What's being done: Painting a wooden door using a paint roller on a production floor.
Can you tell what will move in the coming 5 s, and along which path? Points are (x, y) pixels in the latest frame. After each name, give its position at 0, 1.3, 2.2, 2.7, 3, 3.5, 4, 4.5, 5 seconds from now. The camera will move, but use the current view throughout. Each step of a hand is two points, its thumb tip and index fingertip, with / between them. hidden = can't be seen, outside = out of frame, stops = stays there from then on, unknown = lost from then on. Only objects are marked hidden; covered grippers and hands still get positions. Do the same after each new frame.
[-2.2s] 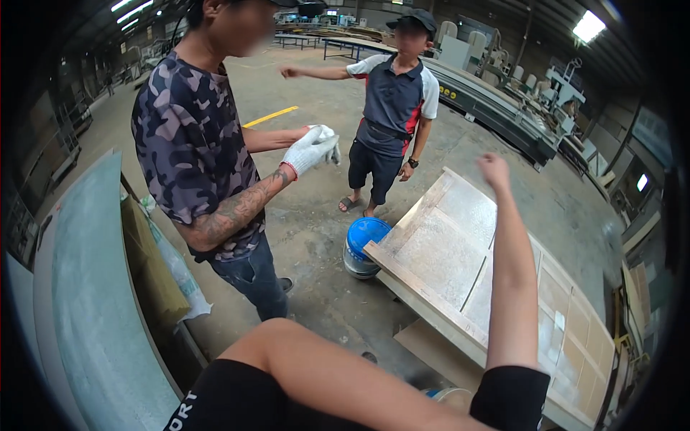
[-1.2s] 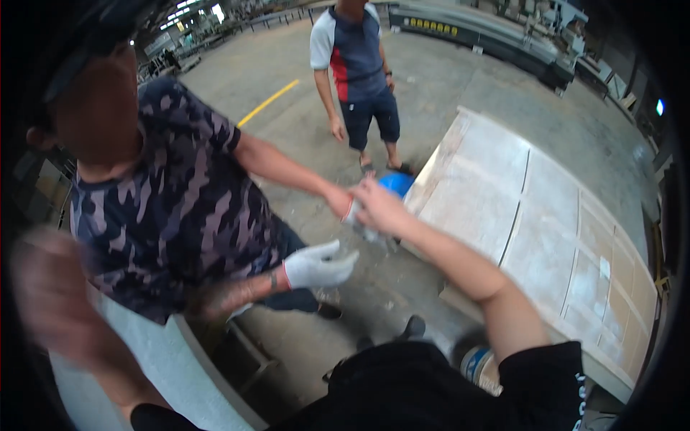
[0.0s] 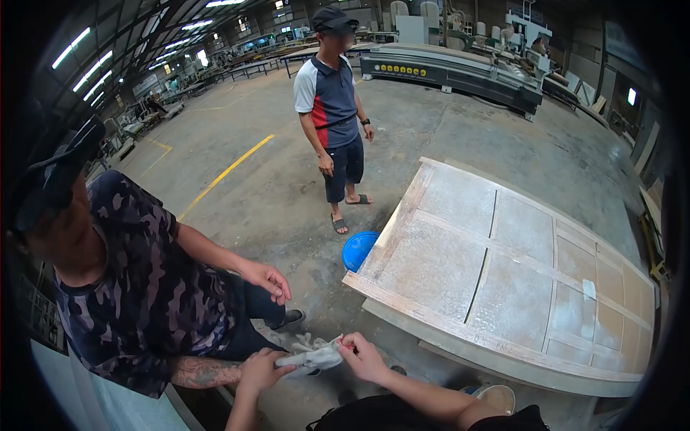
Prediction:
white work glove with red cuff: (321, 353) (328, 361) (323, 362) (351, 356) (352, 353) (353, 348) (355, 343) (343, 326) (346, 322)
white work glove with red cuff: (294, 364) (265, 306) (276, 196) (346, 316) (316, 312) (312, 336) (303, 334) (308, 318) (294, 310)
left hand: (293, 367)/(283, 358) (245, 302)/(244, 297) (270, 184)/(271, 182) (339, 323)/(336, 317) (319, 352)/(319, 340) (315, 361)/(309, 355) (296, 352)/(293, 348) (305, 324)/(316, 320) (283, 306)/(297, 297)
right hand: (339, 350)/(344, 348) (333, 344)/(335, 339) (330, 346)/(328, 340) (341, 340)/(341, 327) (326, 333)/(330, 327) (328, 344)/(332, 343) (319, 360)/(320, 358) (306, 343)/(304, 339) (304, 334)/(308, 331)

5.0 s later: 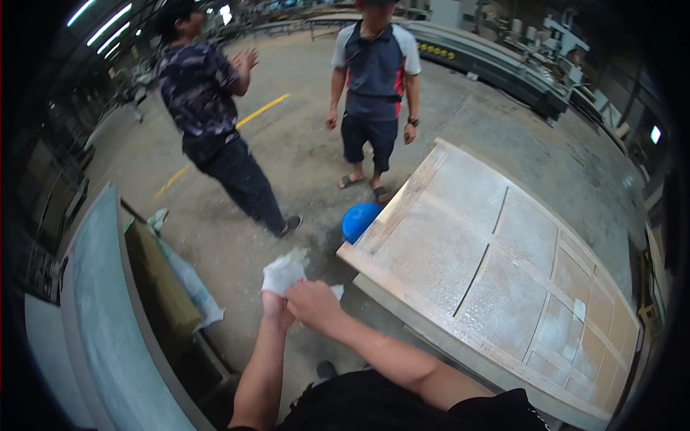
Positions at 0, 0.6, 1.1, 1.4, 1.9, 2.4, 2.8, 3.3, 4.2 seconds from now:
white work glove with red cuff: (335, 293) (331, 327) (292, 330) (288, 340) (271, 335) (208, 278) (200, 226) (225, 166) (218, 122)
white work glove with red cuff: (284, 274) (298, 293) (281, 287) (271, 300) (235, 295) (180, 245) (187, 200) (217, 147) (218, 108)
left hand: (273, 268)/(289, 260) (312, 304)/(317, 295) (273, 315)/(272, 301) (270, 324)/(269, 315) (239, 304)/(230, 294) (182, 244)/(180, 237) (188, 197)/(193, 194) (214, 145)/(220, 146) (228, 105)/(225, 100)
right hand: (291, 301)/(295, 298) (310, 293)/(314, 292) (274, 306)/(279, 302) (266, 312)/(275, 313) (246, 308)/(253, 309) (191, 263)/(198, 263) (184, 215)/(189, 215) (215, 156)/(218, 159) (214, 115)/(217, 116)

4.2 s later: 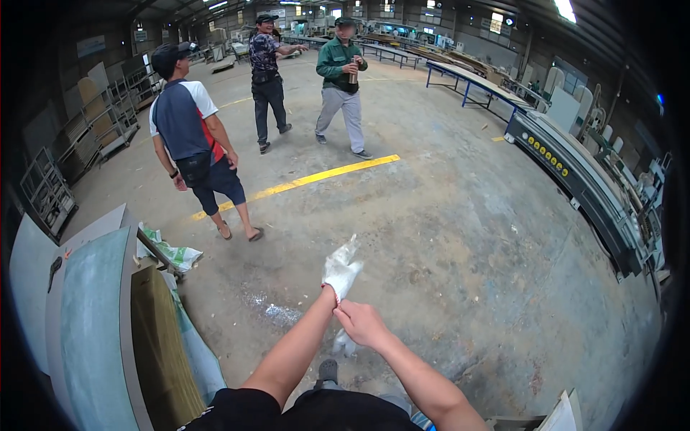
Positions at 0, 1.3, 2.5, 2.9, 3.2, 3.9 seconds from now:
white work glove with red cuff: (345, 342) (401, 284) (387, 278) (383, 278) (383, 274) (388, 260)
white work glove with red cuff: (342, 269) (357, 263) (346, 254) (351, 253) (352, 248) (346, 242)
left hand: (361, 261)/(355, 240) (365, 239)/(388, 239) (340, 224)/(367, 216) (348, 228)/(356, 215) (365, 231)/(363, 215) (343, 225)/(355, 207)
right hand: (337, 311)/(342, 312) (388, 240)/(389, 228) (402, 238)/(398, 249) (403, 238)/(401, 252) (405, 236)/(400, 250) (409, 226)/(404, 239)

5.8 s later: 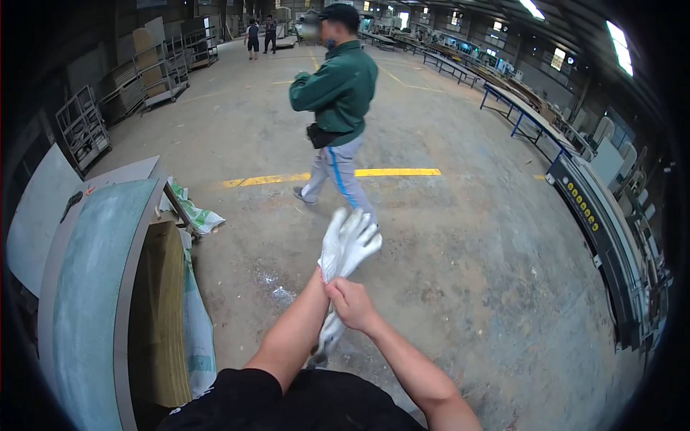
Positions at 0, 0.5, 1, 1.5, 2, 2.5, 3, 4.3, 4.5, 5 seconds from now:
white work glove with red cuff: (329, 334) (350, 312) (385, 298) (374, 315) (375, 302) (371, 253) (308, 239) (357, 139) (354, 139) (368, 120)
white work glove with red cuff: (346, 246) (337, 229) (348, 238) (348, 263) (305, 274) (274, 364) (271, 296) (341, 147) (345, 138) (352, 125)
left hand: (347, 216)/(365, 213) (342, 205)/(354, 205) (365, 258)/(363, 255) (367, 279)/(365, 278) (329, 257)/(327, 263) (284, 338)/(286, 338) (291, 272)/(293, 275) (357, 143)/(353, 140) (364, 138)/(362, 134) (369, 126)/(367, 122)
right hand: (330, 287)/(330, 289) (338, 270)/(342, 268) (357, 255)/(363, 254) (345, 277)/(350, 278) (377, 273)/(380, 264) (388, 247)/(388, 241) (321, 235)/(317, 229) (363, 150)/(360, 149) (361, 155)/(358, 153) (371, 127)/(366, 128)

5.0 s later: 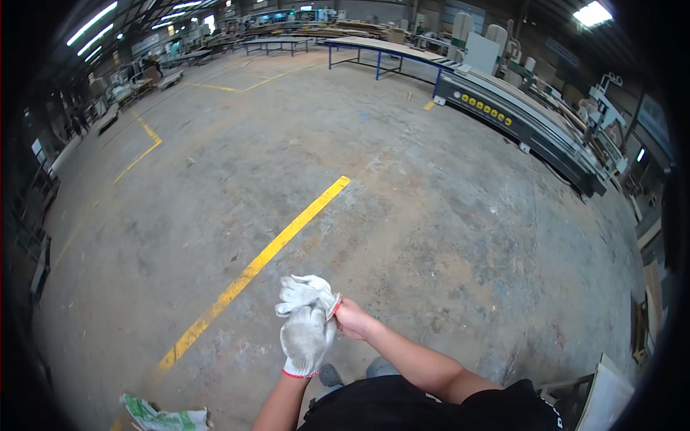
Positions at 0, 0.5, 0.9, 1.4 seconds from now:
white work glove with red cuff: (309, 293) (403, 234) (433, 209) (423, 174)
white work glove with red cuff: (306, 340) (375, 266) (410, 223) (407, 184)
left hand: (330, 319)/(323, 314) (401, 259)/(395, 258) (429, 222)/(423, 223) (424, 183)/(420, 184)
right hand: (323, 301)/(311, 299) (419, 228)/(403, 223) (425, 207)/(425, 203) (427, 168)/(411, 167)

